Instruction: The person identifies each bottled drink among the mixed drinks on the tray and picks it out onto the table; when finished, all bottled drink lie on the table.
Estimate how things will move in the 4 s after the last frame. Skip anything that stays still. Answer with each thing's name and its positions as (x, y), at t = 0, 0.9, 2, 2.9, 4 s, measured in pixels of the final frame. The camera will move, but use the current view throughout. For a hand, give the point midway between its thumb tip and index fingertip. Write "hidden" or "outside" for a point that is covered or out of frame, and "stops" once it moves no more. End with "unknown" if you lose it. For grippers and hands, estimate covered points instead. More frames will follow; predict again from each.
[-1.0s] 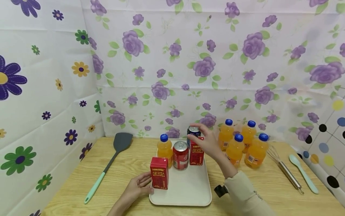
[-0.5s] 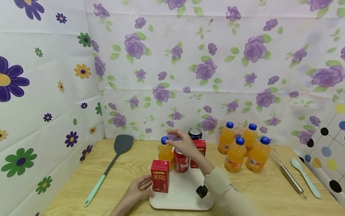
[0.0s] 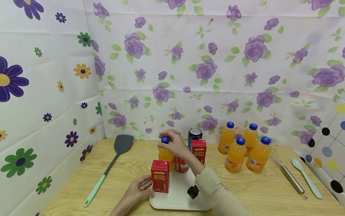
orange soda bottle with blue cap: (166, 154) (166, 154) (170, 132) (228, 141) hidden
right hand: (157, 138) (159, 141) (167, 117) (223, 122) unknown

